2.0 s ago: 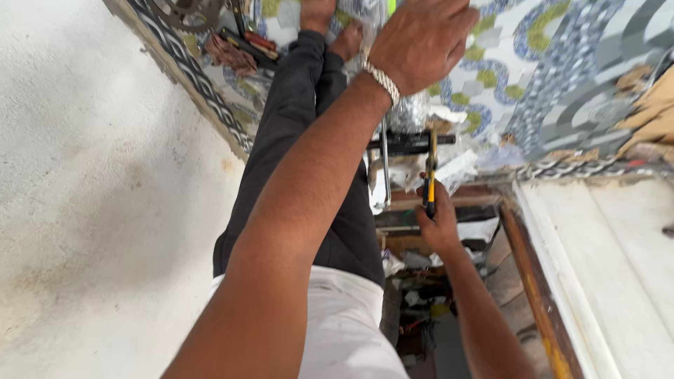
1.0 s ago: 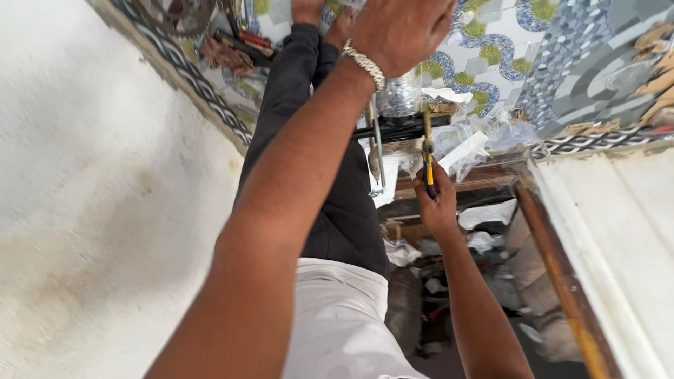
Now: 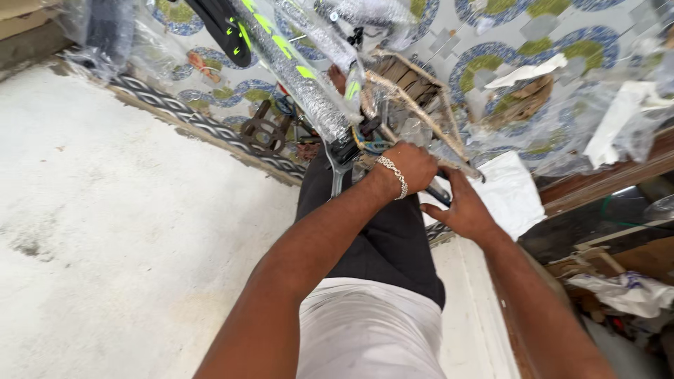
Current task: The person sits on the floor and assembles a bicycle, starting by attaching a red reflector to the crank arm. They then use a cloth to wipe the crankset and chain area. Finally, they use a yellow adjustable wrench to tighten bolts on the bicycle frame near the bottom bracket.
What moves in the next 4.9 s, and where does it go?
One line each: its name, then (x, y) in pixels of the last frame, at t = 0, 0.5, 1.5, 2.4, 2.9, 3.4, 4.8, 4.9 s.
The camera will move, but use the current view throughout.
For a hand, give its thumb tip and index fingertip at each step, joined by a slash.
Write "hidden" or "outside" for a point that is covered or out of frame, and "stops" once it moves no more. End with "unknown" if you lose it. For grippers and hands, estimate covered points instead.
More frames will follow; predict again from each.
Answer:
yellow and black adjustable pliers: (400, 168) (394, 169) (387, 174) (378, 165) (376, 171) (377, 166) (378, 157) (378, 155)
left hand: (428, 170)/(422, 166) (428, 177)/(419, 170) (415, 189)/(416, 177) (404, 172)/(401, 164) (404, 199)/(405, 184) (400, 185)/(400, 167) (407, 184)/(407, 178) (400, 187)/(401, 179)
right hand: (423, 208)/(440, 168) (427, 196)/(433, 176) (404, 217)/(427, 180) (408, 189)/(416, 171) (401, 209)/(418, 198) (397, 201)/(416, 168) (408, 193)/(416, 188) (403, 199)/(415, 193)

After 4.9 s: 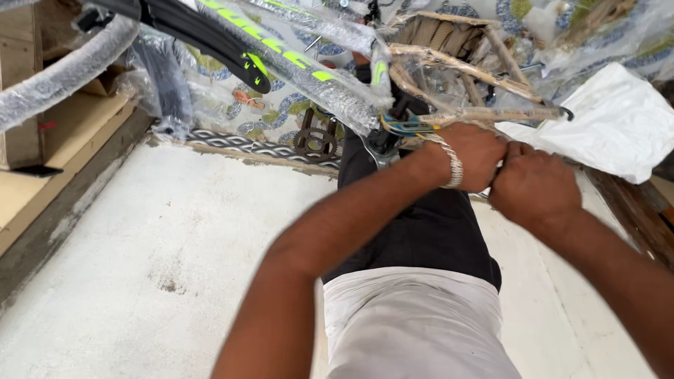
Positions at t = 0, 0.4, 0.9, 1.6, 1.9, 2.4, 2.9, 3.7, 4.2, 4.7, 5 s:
yellow and black adjustable pliers: (442, 139) (433, 146) (432, 144) (439, 150) (438, 146) (438, 143) (442, 146) (432, 153) stops
left hand: (484, 169)/(485, 157) (474, 167)/(471, 146) (479, 154)/(476, 143) (485, 185)/(486, 160) (483, 160)/(477, 138) (484, 154)/(479, 141) (487, 165)/(484, 155) (474, 168)/(470, 147) (479, 161)/(472, 142) (480, 165)/(476, 154) (478, 184)/(477, 163)
right hand: (495, 181)/(511, 169) (471, 185)/(482, 145) (483, 174)/(488, 139) (498, 193)/(512, 164) (476, 196)/(494, 131) (492, 173)/(495, 135) (494, 179)/(501, 158) (465, 204)/(485, 141) (477, 178)/(483, 144) (487, 184)/(493, 162) (487, 197)/(499, 170)

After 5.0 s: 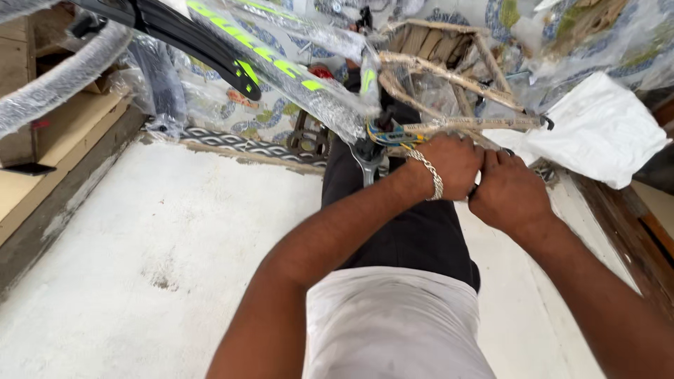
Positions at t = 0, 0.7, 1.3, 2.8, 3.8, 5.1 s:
yellow and black adjustable pliers: (427, 149) (435, 147) (446, 136) (512, 182) (404, 205) (353, 224)
long silver spanner: (368, 166) (368, 166) (368, 166) (341, 154) stops
left hand: (467, 181)/(466, 162) (479, 163)/(473, 145) (493, 164)/(494, 149) (327, 192)/(335, 189) (359, 226)/(349, 213) (393, 222)/(329, 188)
right hand: (475, 194)/(486, 168) (468, 196)/(486, 139) (486, 179)/(489, 151) (518, 243)/(516, 208) (451, 263)/(422, 231) (322, 242)/(359, 219)

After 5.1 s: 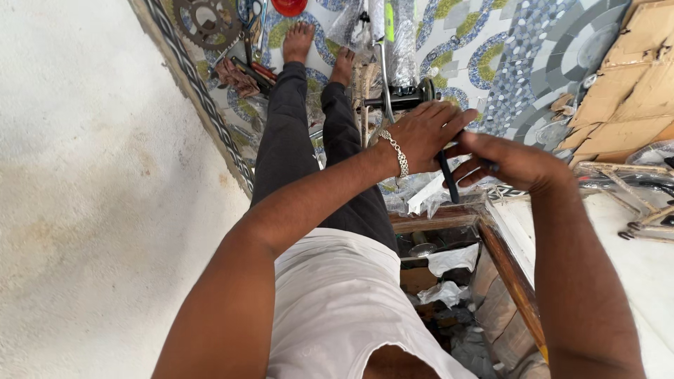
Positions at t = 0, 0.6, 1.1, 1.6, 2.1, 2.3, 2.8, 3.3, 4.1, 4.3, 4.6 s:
yellow and black adjustable pliers: (440, 142) (432, 105) (452, 120) (463, 112) (487, 78) (491, 75) (497, 55) (432, 50) (562, 194) (469, 214) (348, 237)
long silver spanner: (384, 82) (384, 82) (384, 82) (384, 82) (384, 82) (384, 82) (384, 82) (384, 82) (370, 78) (377, 68) (373, 66)
left hand: (441, 169)/(474, 104) (431, 125)/(452, 78) (453, 87)/(460, 75) (479, 211)/(490, 52) (480, 156)/(456, 58) (487, 154)/(463, 59) (497, 104)/(453, 5) (432, 47)/outside (394, 118)/(376, 125) (394, 114)/(372, 130) (384, 109)/(366, 115)
right hand: (467, 133)/(440, 144) (423, 144)/(487, 82) (473, 141)/(498, 99) (452, 133)/(451, 90) (422, 101)/(447, 55) (424, 99)/(447, 57) (436, 58)/(471, 7) (404, 26)/outside (554, 195)/(597, 189) (468, 212)/(492, 196) (352, 239)/(363, 226)

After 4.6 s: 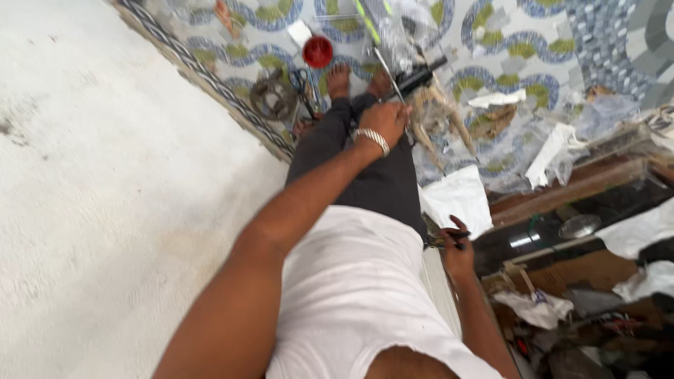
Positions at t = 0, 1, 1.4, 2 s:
yellow and black adjustable pliers: (442, 234) (427, 231) (413, 207) (387, 163)
long silver spanner: (396, 91) (432, 94) stops
left hand: (410, 110)/(402, 122) (365, 116)/(364, 111) (355, 86)/(360, 84) (354, 25)/(360, 23)
right hand: (446, 234)/(452, 219) (428, 225)/(431, 217) (415, 200)/(419, 193) (392, 152)/(414, 156)

